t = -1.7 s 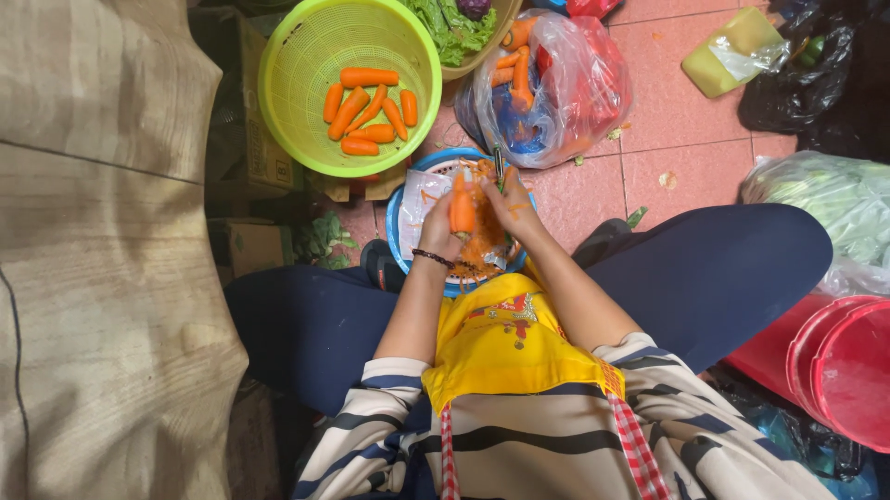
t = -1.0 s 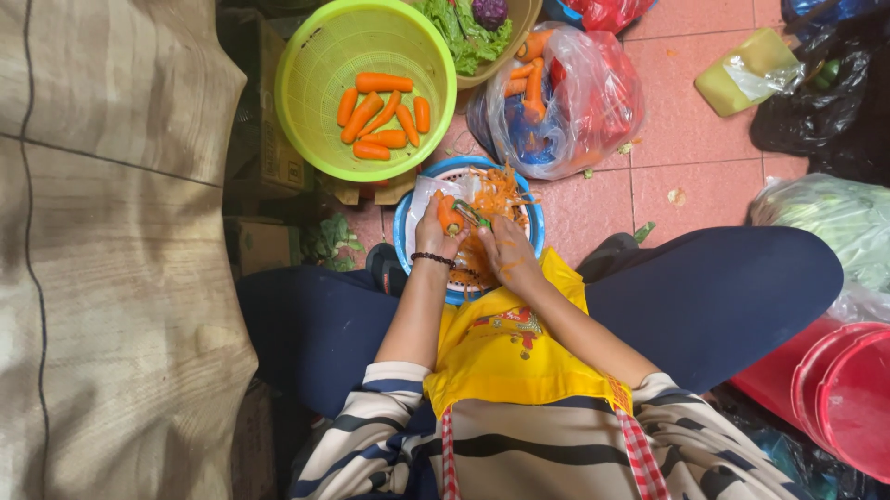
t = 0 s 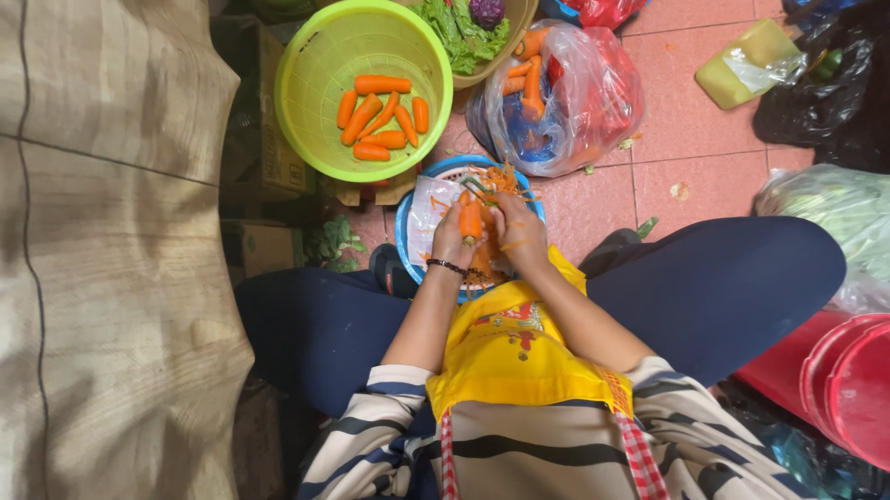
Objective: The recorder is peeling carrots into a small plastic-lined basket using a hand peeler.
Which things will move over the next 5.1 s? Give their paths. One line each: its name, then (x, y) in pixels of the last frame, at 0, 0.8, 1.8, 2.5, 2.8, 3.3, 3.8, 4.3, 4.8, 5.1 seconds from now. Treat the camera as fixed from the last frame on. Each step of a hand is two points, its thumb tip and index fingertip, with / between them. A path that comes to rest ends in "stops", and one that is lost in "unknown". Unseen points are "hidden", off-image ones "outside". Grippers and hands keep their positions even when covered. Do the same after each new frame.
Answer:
orange carrot: (470, 219) (471, 218) (461, 218) (456, 210) (451, 203) (442, 201) (453, 216) (458, 212) (474, 215) (462, 218)
green hand peeler: (481, 193) (479, 182) (467, 196) (468, 207) (460, 217) (454, 222) (463, 218) (468, 199) (497, 172) (471, 199)
left hand: (455, 202)/(463, 201) (458, 199)/(466, 194) (443, 199)/(457, 198) (442, 193)/(451, 184) (432, 188)/(447, 181) (422, 186)/(443, 181) (434, 198)/(447, 190) (443, 194)/(458, 197) (459, 195)/(475, 189) (445, 202)/(455, 194)
right hand: (492, 208)/(492, 199) (491, 199)/(491, 194) (479, 212)/(483, 206) (479, 221)/(481, 215) (472, 229)/(476, 225) (465, 230)/(473, 231) (474, 233)/(479, 230) (481, 216)/(483, 214) (505, 189)/(506, 190) (485, 217)/(489, 216)

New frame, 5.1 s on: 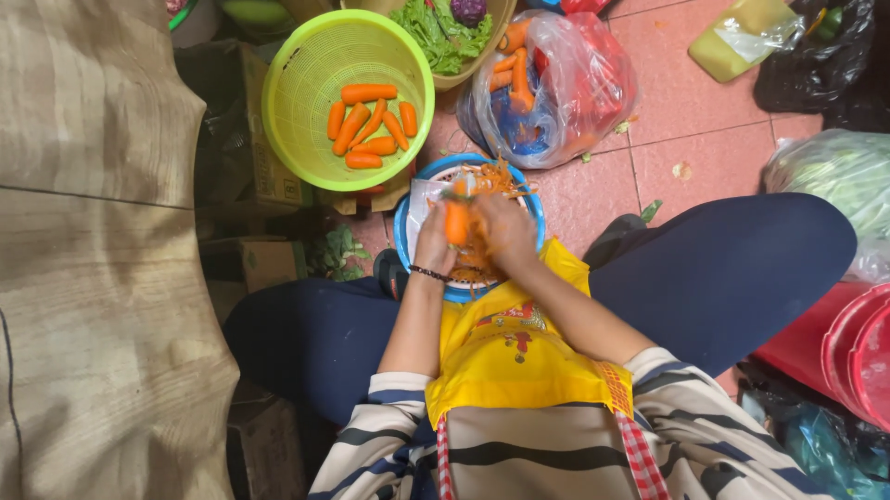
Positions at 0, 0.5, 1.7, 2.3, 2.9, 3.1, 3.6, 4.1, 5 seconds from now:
orange carrot: (456, 217) (466, 217) (451, 210) (467, 209) (467, 206) (438, 203) (456, 199) (466, 211) (468, 216)
green hand peeler: (460, 197) (474, 173) (458, 201) (477, 167) (485, 166) (447, 219) (473, 215) (474, 172) (473, 173)
left hand: (437, 202)/(447, 193) (441, 200)/(459, 192) (430, 200)/(442, 191) (448, 194)/(465, 192) (445, 194)/(466, 184) (416, 196)/(432, 184) (439, 193)/(445, 184) (447, 196)/(461, 188) (449, 198)/(466, 191)
right hand: (476, 213)/(480, 212) (484, 194)/(487, 183) (471, 215)/(475, 205) (486, 180)/(489, 180) (498, 183)/(502, 185) (458, 232)/(462, 226) (452, 222)/(465, 218) (484, 189)/(490, 185) (480, 192)/(492, 191)

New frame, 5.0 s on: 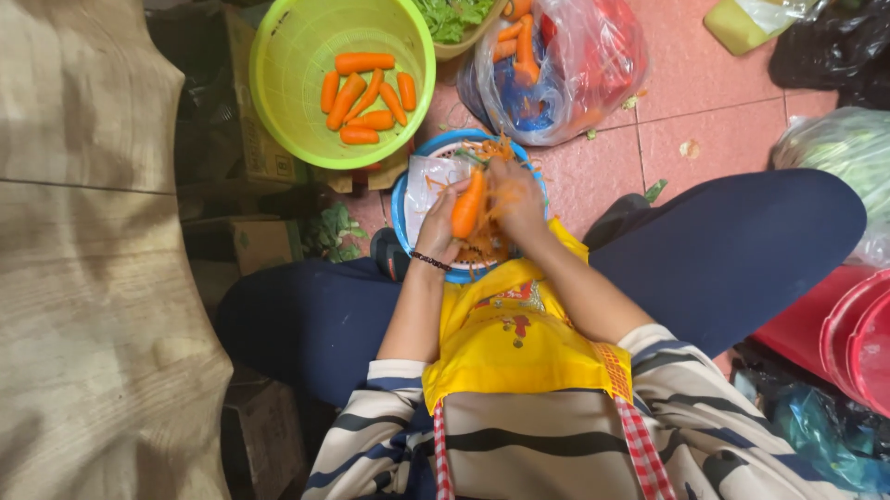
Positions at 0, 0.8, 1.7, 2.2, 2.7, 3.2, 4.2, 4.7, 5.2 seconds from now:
orange carrot: (469, 206) (449, 197) (437, 195) (442, 193) (459, 204) (462, 199) (458, 204) (456, 198) (450, 200)
green hand peeler: (476, 161) (475, 179) (450, 209) (450, 210) (471, 181) (483, 164) (474, 173) (462, 195) (461, 189)
left hand: (450, 187)/(468, 179) (434, 187)/(445, 177) (419, 186)/(431, 172) (423, 184)/(439, 176) (442, 189)/(457, 184) (441, 188)/(467, 191) (440, 188)/(454, 184) (440, 186)/(446, 179) (432, 183)/(444, 184)
right hand: (482, 181)/(494, 181) (478, 197)/(487, 199) (458, 221)/(461, 226) (460, 219)/(464, 210) (474, 204)/(480, 198) (496, 186)/(496, 176) (485, 191)/(488, 194) (477, 211)/(478, 204) (471, 209)/(474, 207)

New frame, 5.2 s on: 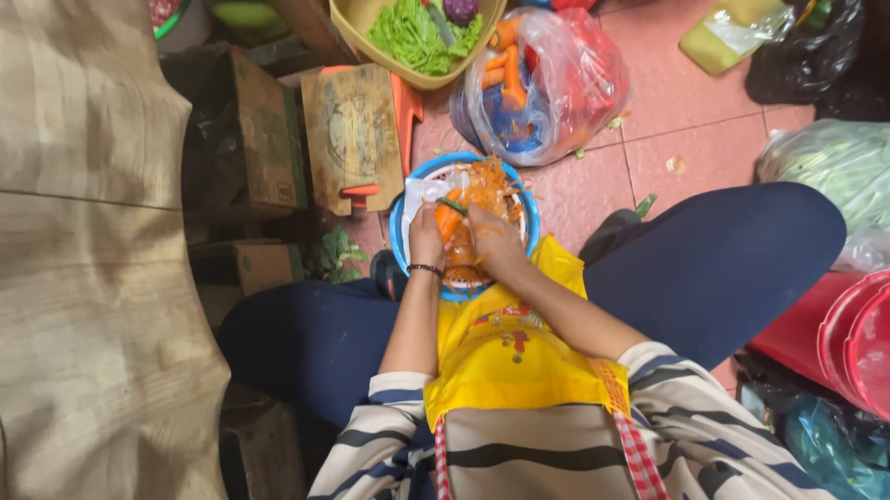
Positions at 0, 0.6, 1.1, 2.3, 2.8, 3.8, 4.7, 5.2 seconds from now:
orange carrot: (446, 219) (464, 233) (433, 218) (431, 233) (434, 221) (448, 214) (463, 212) (467, 211)
green hand peeler: (456, 208) (481, 194) (467, 235) (435, 237) (447, 214) (523, 168) (482, 188) (484, 187)
pink plastic basin: hidden hidden hidden (420, 54) (420, 54) (447, 82) (355, 104) (355, 104)
left hand: (428, 203)/(440, 204) (455, 205)/(467, 219) (407, 193)/(423, 191) (409, 195)/(431, 211) (402, 193)/(426, 201) (417, 201)/(440, 194) (469, 225)/(457, 209) (461, 230)/(452, 216)
right hand: (466, 227)/(470, 225) (459, 206)/(472, 203) (464, 214)/(463, 230) (452, 244)/(451, 237) (457, 227)/(463, 222) (502, 167)/(525, 152) (490, 207)/(500, 208) (492, 205)/(497, 207)

